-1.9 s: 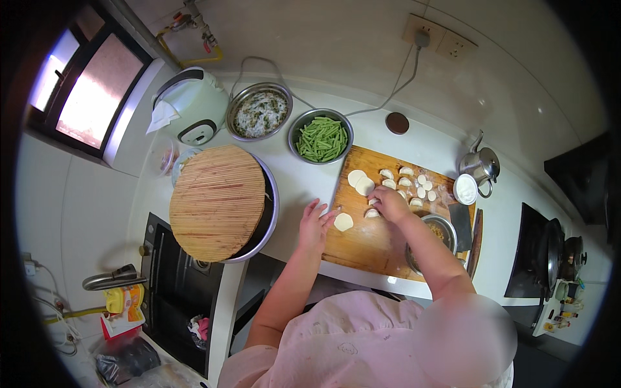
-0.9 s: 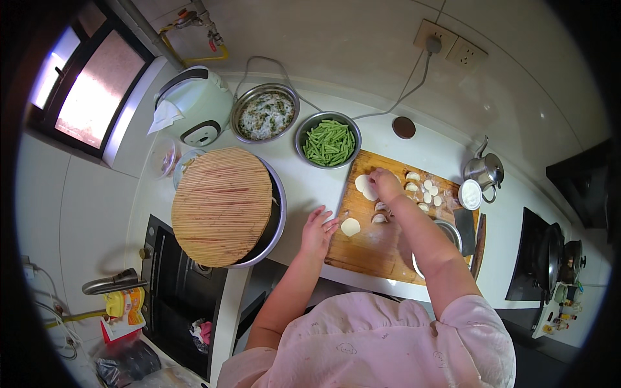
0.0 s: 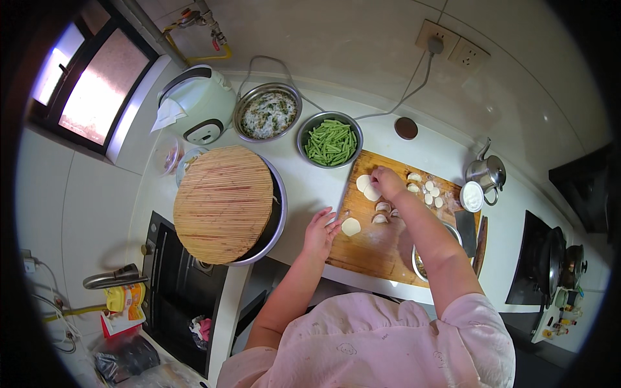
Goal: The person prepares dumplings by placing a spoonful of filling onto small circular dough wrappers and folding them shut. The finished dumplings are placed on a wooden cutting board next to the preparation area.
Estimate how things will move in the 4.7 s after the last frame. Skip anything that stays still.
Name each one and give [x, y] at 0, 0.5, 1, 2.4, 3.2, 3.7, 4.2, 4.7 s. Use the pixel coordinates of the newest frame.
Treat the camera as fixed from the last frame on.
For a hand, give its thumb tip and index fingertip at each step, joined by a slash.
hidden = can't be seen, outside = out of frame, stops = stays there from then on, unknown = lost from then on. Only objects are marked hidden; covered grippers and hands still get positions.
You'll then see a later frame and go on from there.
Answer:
round dough wrapper: [373, 193] [373, 194] [384, 216] [395, 240] [396, 241] [397, 243] [397, 244] [395, 250]
metal spoon: hidden hidden hidden [427, 269] [440, 267] [437, 280] [445, 259] [447, 273]
left hand: [328, 215]/[330, 209] [337, 214]/[343, 210] [374, 208]/[384, 204] [387, 230]/[395, 229] [387, 232]/[396, 230] [389, 233]/[398, 232] [387, 235]/[397, 234] [389, 243]/[395, 239]
right hand: [374, 184]/[375, 181] [377, 191]/[376, 187] [428, 218]/[429, 214] [429, 287]/[427, 281] [440, 278]/[440, 272] [437, 290]/[435, 285] [453, 265]/[449, 262] [452, 282]/[449, 278]

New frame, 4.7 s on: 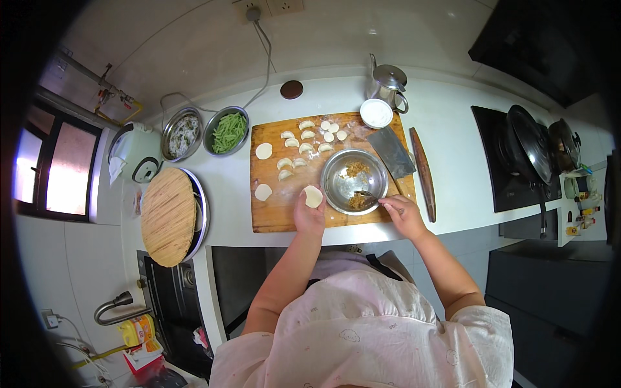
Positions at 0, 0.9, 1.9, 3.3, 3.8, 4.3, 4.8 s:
round dough wrapper: [312, 197] [326, 207] [329, 203] [326, 204] [328, 201] [325, 201] [311, 200]
metal spoon: [375, 198] [367, 210] [354, 206] [360, 205] [361, 204] [361, 195] [367, 187]
left hand: [303, 193]/[309, 187] [334, 205]/[328, 198] [339, 204]/[333, 195] [337, 207]/[329, 195] [339, 204]/[330, 191] [337, 204]/[328, 191] [304, 197]/[304, 190]
right hand: [387, 205]/[382, 202] [377, 219]/[373, 213] [360, 213]/[357, 210] [370, 211]/[363, 206] [374, 212]/[366, 207] [377, 199]/[369, 194] [386, 191]/[377, 185]

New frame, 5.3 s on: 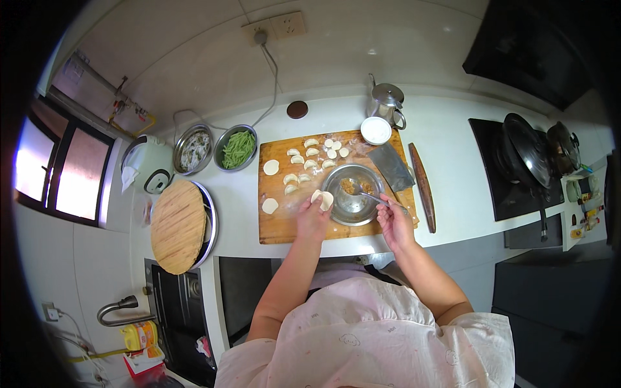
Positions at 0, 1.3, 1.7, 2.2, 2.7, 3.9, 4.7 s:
round dough wrapper: [322, 200] [340, 194] [337, 195] [333, 192] [338, 192] [329, 193] [338, 200]
metal spoon: [370, 196] [371, 197] [353, 208] [363, 204] [371, 204] [380, 180] [372, 194]
left hand: [318, 197]/[318, 191] [325, 183]/[339, 176] [324, 181]/[340, 177] [314, 182]/[335, 178] [318, 180]/[340, 179] [310, 182]/[331, 179] [321, 187]/[343, 187]
right hand: [392, 201]/[383, 195] [385, 205]/[376, 199] [365, 232]/[356, 222] [377, 225]/[370, 217] [392, 212]/[383, 209] [408, 179]/[398, 178] [392, 183]/[386, 188]

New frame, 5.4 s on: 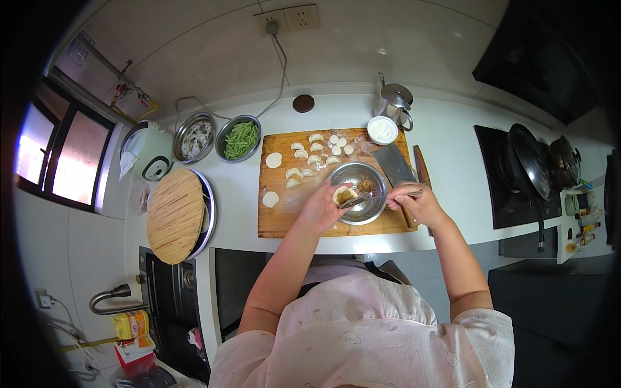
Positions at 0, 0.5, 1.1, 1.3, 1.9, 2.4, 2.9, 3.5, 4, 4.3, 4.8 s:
round dough wrapper: [344, 196] [348, 202] [339, 193] [329, 191] [300, 190] [300, 193] [302, 192] [308, 191] [348, 197] [354, 202] [357, 208]
metal spoon: [376, 198] [375, 193] [370, 185] [370, 184] [346, 201] [344, 209] [340, 212] [354, 211] [377, 213] stops
left hand: [327, 179]/[351, 186] [334, 181]/[355, 189] [324, 178]/[345, 179] [311, 179]/[330, 178] [287, 183]/[298, 179] [288, 185]/[299, 181] [291, 185]/[301, 181] [296, 184]/[307, 179] [335, 186]/[353, 185] [346, 190]/[361, 190] [366, 218]/[367, 197]
right hand: [396, 197]/[389, 199] [394, 193]/[388, 196] [392, 179]/[385, 181] [390, 179]/[384, 181] [363, 222]/[352, 213] [362, 232]/[350, 226] [357, 232]/[343, 224] [368, 229]/[360, 221] [365, 216]/[367, 208] [365, 212]/[368, 205] [365, 210]/[372, 205]

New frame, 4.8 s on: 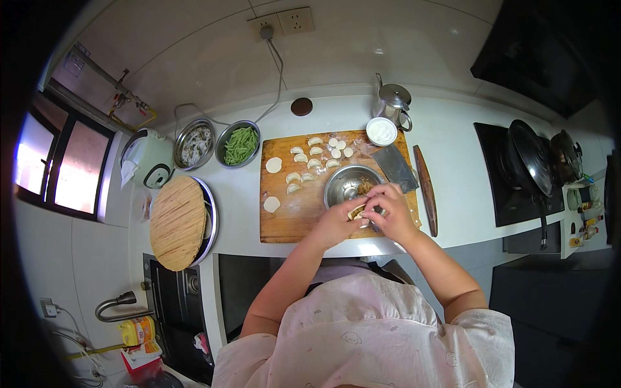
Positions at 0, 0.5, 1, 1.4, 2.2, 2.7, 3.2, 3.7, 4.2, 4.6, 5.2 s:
round dough wrapper: [357, 211] [362, 213] [359, 202] [359, 195] [363, 197] stops
left hand: [367, 221]/[368, 200] [368, 220]/[364, 184] [362, 208]/[362, 194] [358, 201]/[359, 186] [362, 202]/[365, 188] [364, 207]/[368, 192] [365, 208]/[368, 192] [361, 203]/[364, 190] [366, 204]/[368, 186] [365, 207]/[368, 191] [363, 209]/[368, 199]
right hand: [366, 214]/[372, 209] [367, 213]/[370, 204] [373, 200]/[373, 190] [370, 198]/[370, 186] [377, 198]/[377, 190] [374, 202]/[375, 195] [374, 201]/[375, 192] [374, 198]/[374, 187] [372, 197]/[372, 192] [372, 199]/[370, 189] [372, 205]/[370, 192]

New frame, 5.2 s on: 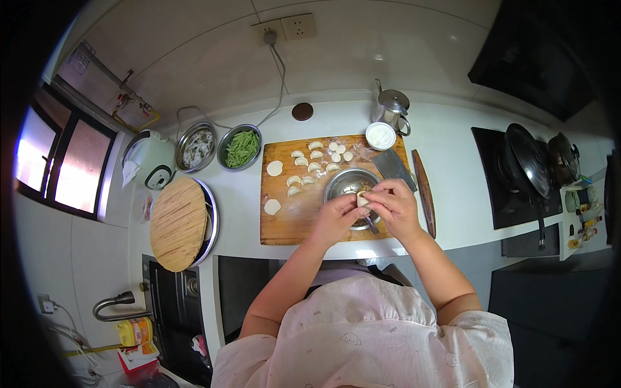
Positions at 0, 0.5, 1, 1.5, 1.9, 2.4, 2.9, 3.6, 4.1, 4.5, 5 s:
round dough wrapper: [362, 200] [366, 204] [367, 206] [366, 210] [362, 211] [362, 199] [357, 197] [356, 199] [352, 194] [350, 194] hidden
left hand: [363, 211]/[368, 201] [364, 212]/[369, 200] [366, 210]/[371, 200] [366, 210]/[372, 204] [365, 210]/[369, 202] [362, 202]/[364, 183] [359, 197]/[362, 184] [357, 199]/[360, 189] [350, 194]/[355, 184] [333, 186]/[350, 183] [329, 189]/[337, 186]
right hand: [371, 205]/[369, 193] [369, 203]/[372, 196] [372, 202]/[373, 192] [369, 200]/[371, 195] [364, 200]/[364, 195] [369, 193]/[374, 196] [365, 194]/[369, 199] [367, 197]/[374, 199] [364, 201]/[369, 204] [361, 201]/[367, 198] [339, 204]/[338, 197]

